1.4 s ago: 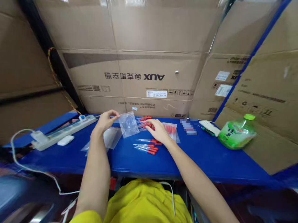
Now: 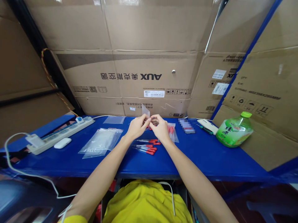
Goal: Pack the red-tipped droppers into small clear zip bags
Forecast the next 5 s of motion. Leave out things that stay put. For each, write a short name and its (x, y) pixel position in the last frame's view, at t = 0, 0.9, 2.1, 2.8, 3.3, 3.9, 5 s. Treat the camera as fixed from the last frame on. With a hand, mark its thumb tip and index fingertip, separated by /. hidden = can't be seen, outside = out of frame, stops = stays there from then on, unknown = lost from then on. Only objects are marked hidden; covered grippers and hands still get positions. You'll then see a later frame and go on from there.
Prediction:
clear zip bag: (146, 114) (147, 116) (149, 117) (145, 116) (138, 118) (132, 117) (130, 117)
bunch of red-tipped droppers: (147, 147) (147, 147) (147, 147) (147, 147) (147, 147) (143, 146) (143, 130)
left hand: (150, 119)/(149, 122) (149, 118)/(146, 123) (151, 124)/(149, 128) (150, 115)/(154, 113) (140, 114)/(141, 113) (132, 112)/(134, 111) (130, 111)/(132, 110)
right hand: (149, 122)/(149, 119) (148, 121)/(147, 122) (153, 122)/(154, 118) (152, 119)/(157, 116) (153, 121)/(154, 124) (150, 155)/(146, 146) (148, 133)/(147, 131)

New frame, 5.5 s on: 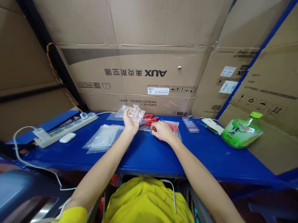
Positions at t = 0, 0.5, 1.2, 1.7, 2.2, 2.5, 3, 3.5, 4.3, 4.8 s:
clear zip bag: (130, 113) (129, 115) (138, 115) (141, 117) (133, 116) (127, 114) (136, 116) (141, 115) (133, 117) (130, 115)
red-tipped dropper: (150, 129) (152, 117) (146, 120) (145, 119) (133, 116) (129, 115) hidden hidden hidden hidden
red-tipped dropper: hidden (156, 137) (156, 137) (156, 137) (154, 136) (154, 122) (146, 121) (146, 119) hidden hidden
red-tipped dropper: hidden hidden hidden hidden hidden hidden hidden hidden (152, 131) (153, 121)
left hand: (130, 108)/(132, 108) (126, 108)/(129, 108) (140, 112)/(142, 108) (142, 114)/(144, 112) (133, 111)/(134, 111) (126, 109)/(127, 109) (136, 111)/(137, 109) (143, 114)/(144, 111) (132, 112)/(133, 113) (129, 111)/(130, 111)
right hand: (154, 131)/(152, 131) (157, 118)/(155, 119) (151, 122)/(151, 120) (154, 120)/(157, 120) (161, 141)/(161, 140) (160, 124)/(159, 123) (153, 124)/(152, 123) (152, 122)/(150, 121) (158, 132)/(158, 132) (159, 123)/(158, 122)

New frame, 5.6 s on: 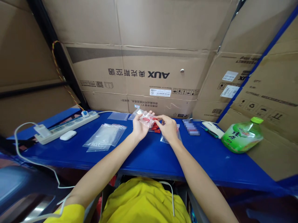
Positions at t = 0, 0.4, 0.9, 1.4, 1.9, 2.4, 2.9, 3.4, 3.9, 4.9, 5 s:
clear zip bag: (142, 117) (144, 118) (139, 118) (134, 116) (128, 114) (141, 117) (143, 118) (143, 118) (144, 118) (135, 117) (134, 117)
red-tipped dropper: hidden hidden hidden (153, 132) (158, 116) (147, 122) (148, 120) (148, 121) (148, 121) hidden hidden
left hand: (144, 114)/(146, 112) (147, 117)/(149, 113) (140, 114)/(141, 114) (135, 112)/(135, 112) (127, 110)/(128, 109) (142, 114)/(144, 111) (146, 116)/(147, 112) (147, 116)/(147, 113) (147, 116)/(148, 114) (136, 113)/(137, 113) (134, 112)/(135, 112)
right hand: (156, 120)/(155, 120) (156, 121)/(153, 121) (160, 123)/(157, 122) (160, 132)/(159, 132) (163, 119)/(163, 118) (152, 124)/(152, 124) (153, 123)/(151, 122) (150, 123)/(151, 123) (151, 122)/(150, 123) (161, 133)/(159, 132) (161, 132)/(159, 130)

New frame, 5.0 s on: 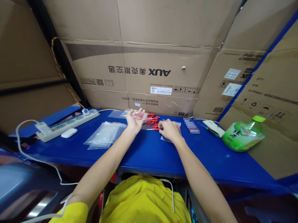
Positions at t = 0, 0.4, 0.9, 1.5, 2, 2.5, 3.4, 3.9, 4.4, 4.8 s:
clear zip bag: (135, 115) (129, 113) (136, 114) (144, 115) (144, 115) (144, 114) (154, 125) stops
red-tipped dropper: (154, 129) (158, 114) (148, 117) (147, 119) (147, 119) hidden hidden hidden hidden hidden
left hand: (135, 110)/(136, 110) (127, 108)/(128, 108) (136, 109)/(137, 107) (146, 113)/(147, 108) (147, 113)/(148, 109) (144, 112)/(146, 105) (152, 108)/(154, 110) (156, 112)/(153, 114) (157, 114)/(156, 116) (158, 114)/(157, 116)
right hand: (161, 130)/(159, 129) (164, 114)/(165, 113) (153, 119)/(155, 118) (149, 121)/(150, 121) (149, 123)/(150, 124) unknown

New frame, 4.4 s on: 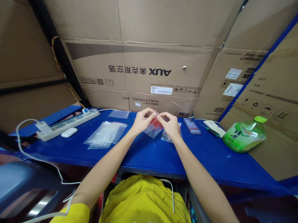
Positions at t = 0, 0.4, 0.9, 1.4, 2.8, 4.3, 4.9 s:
clear zip bag: (153, 126) (154, 125) (154, 126) (153, 125) (155, 122) (180, 132) (180, 132)
clear zip bag: hidden hidden hidden (107, 133) (107, 133) (119, 128) (144, 131)
left hand: (157, 114)/(156, 116) (158, 114)/(157, 116) (158, 115)/(157, 116) (157, 113)/(155, 115) (153, 111)/(152, 113) (127, 117)/(126, 117) (152, 118)/(154, 117)
right hand: (157, 116)/(157, 118) (157, 116)/(157, 118) (158, 116)/(158, 118) (158, 116)/(158, 118) (163, 112)/(161, 115) (177, 116)/(174, 114) (153, 119)/(151, 121)

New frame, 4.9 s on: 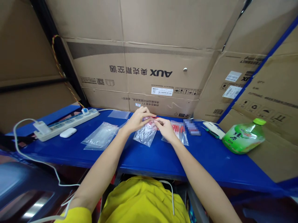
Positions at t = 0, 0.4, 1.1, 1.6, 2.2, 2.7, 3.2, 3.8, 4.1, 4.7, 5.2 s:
clear zip bag: (146, 132) (151, 115) (152, 116) (155, 116) (157, 121) (156, 113) (146, 114) (134, 114) (132, 114) (134, 113) (143, 115)
clear zip bag: (142, 135) (125, 129) stops
red-tipped dropper: hidden hidden hidden hidden hidden hidden hidden (151, 129) (151, 129) (149, 119) (148, 119)
left hand: (153, 119)/(155, 118) (154, 113)/(151, 120) (156, 118)/(152, 124) (155, 119)/(150, 124) (157, 118)/(152, 124) (158, 113)/(160, 116) (146, 109)/(148, 110) (129, 105)/(137, 107) (126, 105)/(135, 107) (128, 106)/(136, 107) (139, 108)/(146, 110)
right hand: (154, 120)/(151, 122) (155, 119)/(151, 117) (156, 119)/(156, 122) (160, 121)/(161, 117) (158, 121)/(157, 120) (161, 117)/(164, 115) (157, 121)/(156, 120) (158, 129)/(156, 130) (158, 128)/(156, 128) (154, 121)/(153, 120) (152, 121)/(150, 121)

